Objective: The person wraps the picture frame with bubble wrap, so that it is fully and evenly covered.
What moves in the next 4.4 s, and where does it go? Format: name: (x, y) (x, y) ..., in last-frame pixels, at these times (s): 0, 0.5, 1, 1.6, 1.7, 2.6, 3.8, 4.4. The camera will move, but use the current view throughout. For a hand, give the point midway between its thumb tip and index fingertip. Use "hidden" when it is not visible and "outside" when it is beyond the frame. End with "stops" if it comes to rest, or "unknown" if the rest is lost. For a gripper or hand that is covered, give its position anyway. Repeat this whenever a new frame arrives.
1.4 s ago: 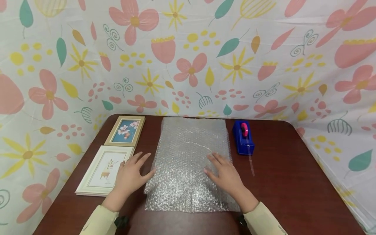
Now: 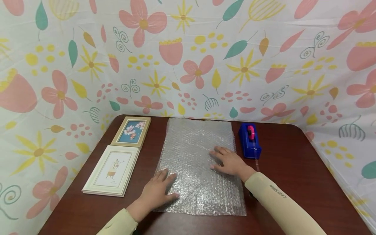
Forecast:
clear bubble wrap sheet: (199, 165) (199, 165) (199, 165) (199, 165) (199, 165) (197, 166) (196, 169) (192, 170)
left hand: (183, 185) (186, 190) (187, 188) (187, 189) (187, 189) (181, 186) (175, 186) (169, 183)
right hand: (217, 159) (217, 161) (216, 161) (216, 161) (216, 161) (215, 163) (214, 168) (211, 169)

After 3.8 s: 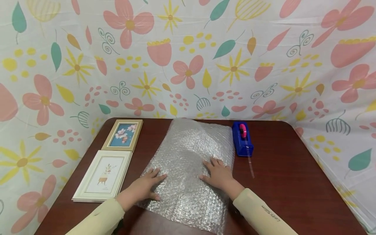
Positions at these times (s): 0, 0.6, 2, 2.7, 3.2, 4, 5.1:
clear bubble wrap sheet: (189, 170) (186, 171) (177, 173) (177, 175) (176, 176) (175, 172) (176, 173)
left hand: (169, 188) (163, 185) (148, 188) (146, 186) (145, 187) (150, 185) (150, 187)
right hand: (208, 168) (205, 169) (207, 178) (206, 181) (204, 183) (206, 173) (206, 173)

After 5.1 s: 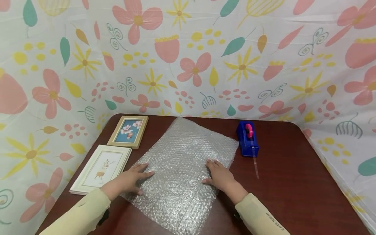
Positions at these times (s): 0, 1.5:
left hand: (155, 184) (105, 159)
right hand: (211, 172) (180, 166)

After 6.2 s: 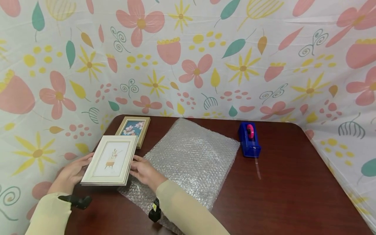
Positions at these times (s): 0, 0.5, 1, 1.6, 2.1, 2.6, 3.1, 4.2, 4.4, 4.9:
white picture frame with deer print: (111, 159) (123, 151) (136, 146) (150, 144) (162, 149) (170, 151) (175, 154) (183, 160) stops
right hand: (136, 159) (148, 152) (161, 147) (176, 145) (188, 149) (196, 152) (200, 155) (209, 161) stops

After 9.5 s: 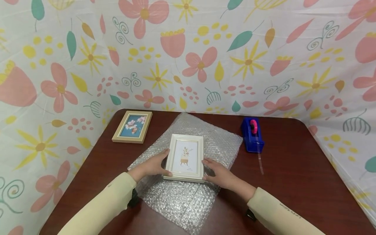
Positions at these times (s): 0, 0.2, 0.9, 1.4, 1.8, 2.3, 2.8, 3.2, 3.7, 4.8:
clear bubble wrap sheet: (186, 168) (186, 168) (186, 168) (186, 168) (187, 168) (187, 168) (187, 167) (187, 162) stops
right hand: (209, 170) (209, 171) (205, 208) (204, 207) (207, 202) (207, 195) (200, 191) (201, 172) (203, 166) (198, 158)

